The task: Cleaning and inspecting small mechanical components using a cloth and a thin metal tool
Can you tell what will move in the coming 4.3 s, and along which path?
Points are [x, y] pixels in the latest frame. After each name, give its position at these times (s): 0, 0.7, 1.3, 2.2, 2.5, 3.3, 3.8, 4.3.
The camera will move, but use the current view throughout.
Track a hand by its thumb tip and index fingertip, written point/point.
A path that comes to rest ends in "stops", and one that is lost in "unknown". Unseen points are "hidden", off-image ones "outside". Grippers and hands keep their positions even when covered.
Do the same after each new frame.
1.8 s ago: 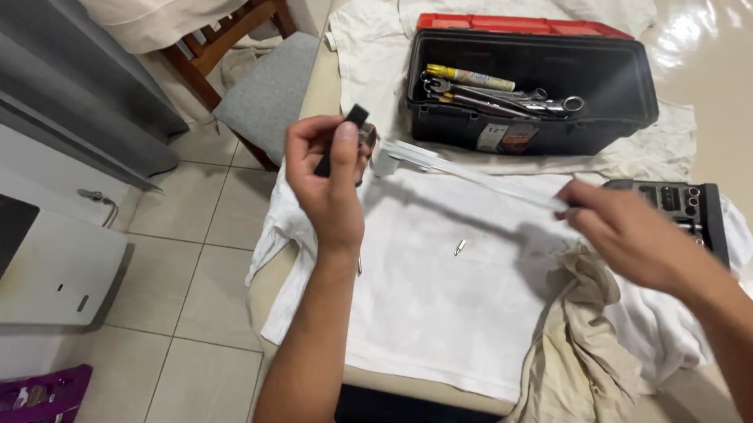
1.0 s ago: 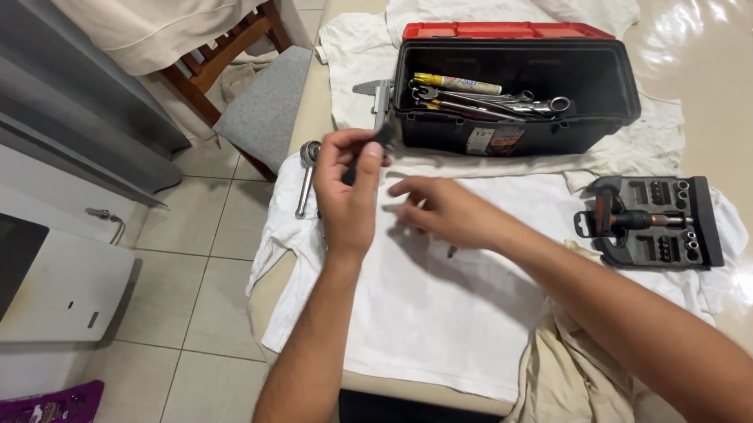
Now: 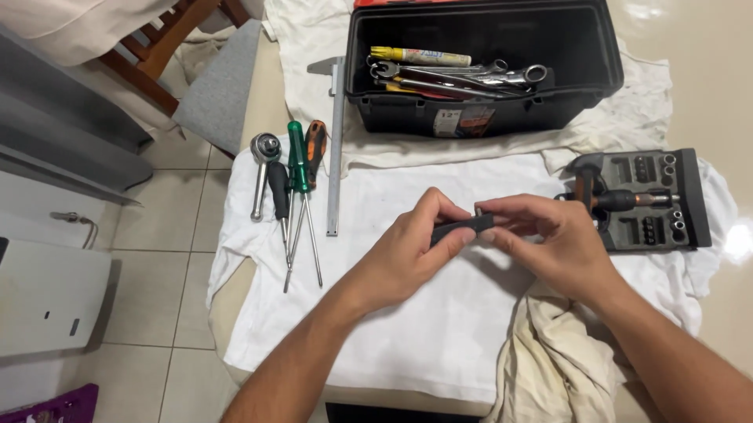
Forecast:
black bit holder strip: [464, 227] [466, 271] [456, 228] [446, 220] [453, 216] [456, 236] [457, 253] [456, 218]
left hand: [467, 234]/[459, 220] [469, 286]/[468, 273] [458, 228]/[451, 223] [439, 218]/[440, 207] [448, 221]/[451, 206] [465, 245]/[461, 235] [456, 262]/[453, 255] [445, 221]/[442, 213]
right hand: [486, 236]/[483, 203] [499, 208]/[491, 207] [472, 246]/[471, 216] [463, 249]/[462, 238] [472, 245]/[474, 195] [481, 227]/[475, 224] [497, 204]/[491, 209] [465, 250]/[474, 195]

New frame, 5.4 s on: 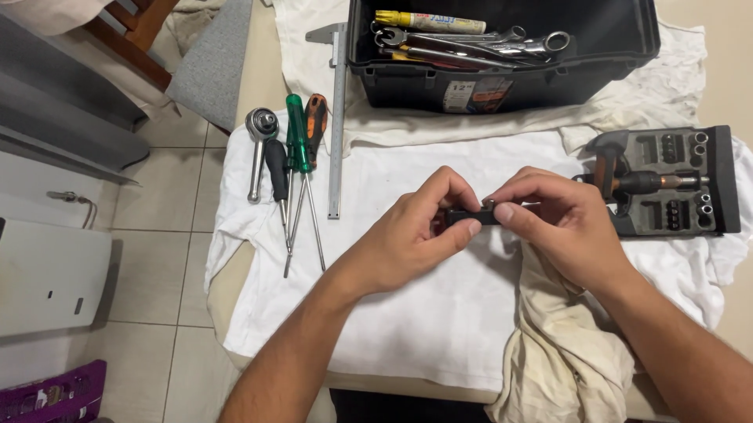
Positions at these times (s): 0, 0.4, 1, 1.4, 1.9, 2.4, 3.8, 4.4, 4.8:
black bit holder strip: [476, 217] [493, 230] [456, 198] [482, 212] [482, 216] [482, 220] [489, 218] [495, 225] [494, 247]
left hand: [477, 225]/[472, 212] [476, 242]/[483, 229] [436, 203]/[434, 190] [462, 220]/[445, 207] [464, 225]/[442, 212] [469, 232]/[453, 217] [472, 226]/[456, 215] [477, 241]/[464, 224] [477, 260]/[472, 246]
right hand: [498, 209]/[490, 206] [501, 207]/[496, 210] [480, 230]/[488, 206] [474, 229]/[493, 203] [476, 230]/[496, 211] [499, 207]/[489, 207] [478, 235]/[486, 205] [497, 226]/[486, 212] [497, 196]/[499, 207]

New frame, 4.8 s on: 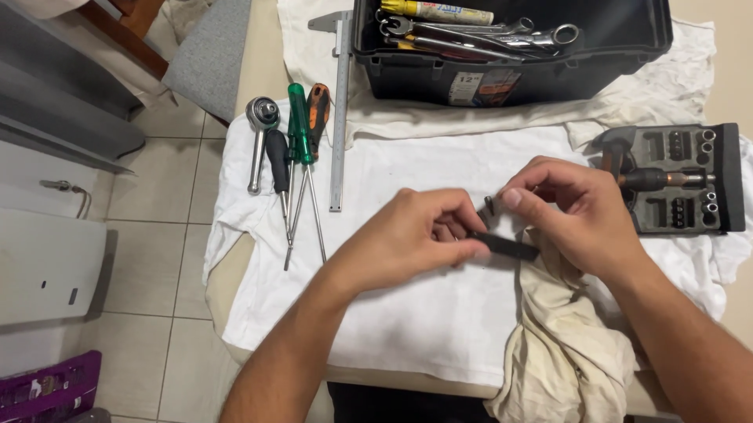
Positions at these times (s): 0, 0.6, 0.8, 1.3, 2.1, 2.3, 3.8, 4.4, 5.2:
black bit holder strip: [502, 244] [502, 194] [500, 198] [500, 200] [498, 213] [487, 218] [506, 206] [501, 217] [484, 213]
left hand: [485, 257]/[480, 242] [474, 196]/[470, 193] [475, 199]/[472, 193] [474, 204]/[466, 194] [485, 226]/[478, 220] [476, 227]/[465, 225] [485, 206]/[476, 211] [487, 222]/[480, 223] [462, 192]/[449, 201]
right hand: [506, 193]/[507, 203] [480, 224]/[498, 173] [481, 221]/[492, 184] [482, 222]/[489, 183] [491, 209]/[492, 210] [487, 209]/[489, 214] [489, 220]/[495, 191] [494, 200]/[493, 208] [495, 198]/[494, 208]

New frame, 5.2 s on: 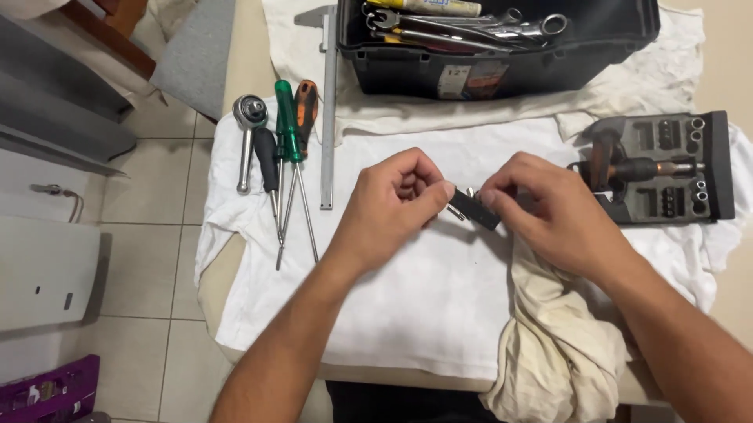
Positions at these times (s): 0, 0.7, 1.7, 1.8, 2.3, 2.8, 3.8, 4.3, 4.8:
black bit holder strip: [473, 208] [492, 198] [494, 218] [477, 217] [444, 168] [410, 164] stops
beige cleaning rag: [558, 335] [558, 335] [558, 335] [558, 335] [558, 335] [558, 335] [534, 318] [537, 316] [546, 322]
left hand: [451, 188]/[439, 197] [473, 193]/[464, 208] [472, 206]/[458, 215] [457, 194]/[444, 203] [418, 154]/[411, 161] [399, 167]/[391, 165] [505, 239]/[508, 214] [500, 223]/[478, 247] [474, 250]/[466, 259]
right hand: [486, 193]/[485, 203] [468, 211]/[471, 177] [495, 184]/[495, 187] [488, 201]/[481, 199] [572, 163]/[588, 209] [551, 221]/[545, 212] [531, 244]/[531, 260] [536, 233]/[538, 250] [529, 254]/[503, 261]

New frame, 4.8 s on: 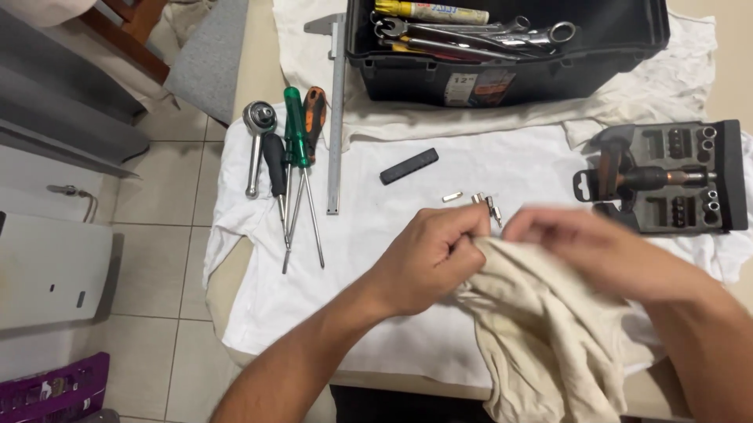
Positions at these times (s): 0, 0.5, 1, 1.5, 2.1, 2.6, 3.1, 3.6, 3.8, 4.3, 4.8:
black bit holder strip: [409, 166] [409, 166] [476, 189] [508, 243] [508, 241] [505, 238] [500, 227] [497, 213] [496, 211] [512, 222] [510, 226]
beige cleaning rag: [547, 323] [569, 287] [556, 285] [544, 298] [547, 287] [542, 300] [545, 313] [545, 313] [544, 305] [546, 309] [546, 312]
left hand: [476, 251]/[467, 260] [423, 173]/[403, 142] [475, 204]/[467, 185] [512, 249]/[507, 234] [508, 251]/[502, 238] [522, 258]/[514, 226] [512, 251]/[511, 204] [500, 228]/[515, 200] [500, 224]/[507, 207] [507, 244]/[520, 206] [501, 237]/[515, 215]
right hand: [531, 254]/[505, 261] [632, 265]/[528, 215] [564, 189]/[560, 191] [543, 250]/[537, 236] [614, 207]/[578, 209] [566, 221]/[546, 229] [540, 245]/[524, 240] [533, 235]/[528, 243] [543, 219]/[526, 234] [523, 230]/[535, 223] [532, 231]/[530, 212]

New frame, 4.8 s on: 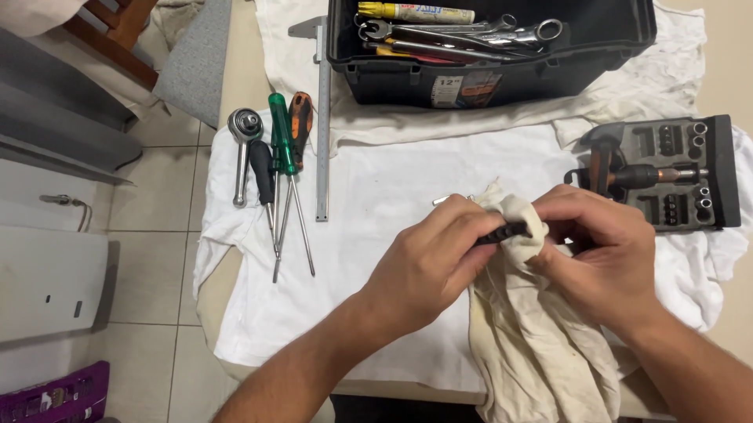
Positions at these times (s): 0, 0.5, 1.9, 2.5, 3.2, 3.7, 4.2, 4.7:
black bit holder strip: [498, 235] [478, 246] [490, 238] [497, 239] [478, 219] [473, 217] [476, 222] [502, 251]
beige cleaning rag: [535, 323] [534, 310] [536, 316] [532, 316] [514, 316] [515, 314] [518, 323] [537, 327]
left hand: [491, 244]/[503, 223] [502, 248]/[494, 219] [492, 255]/[505, 251] [497, 262]/[497, 262] [476, 239]/[479, 257] [472, 237]/[475, 253] [474, 242]/[482, 253] [502, 271]/[499, 280]
right hand: [522, 237]/[520, 218] [549, 226]/[533, 220] [524, 237]/[528, 205] [533, 236]/[536, 220] [496, 244]/[498, 237] [493, 241]/[493, 239] [497, 241]/[499, 241] [538, 221]/[540, 211]

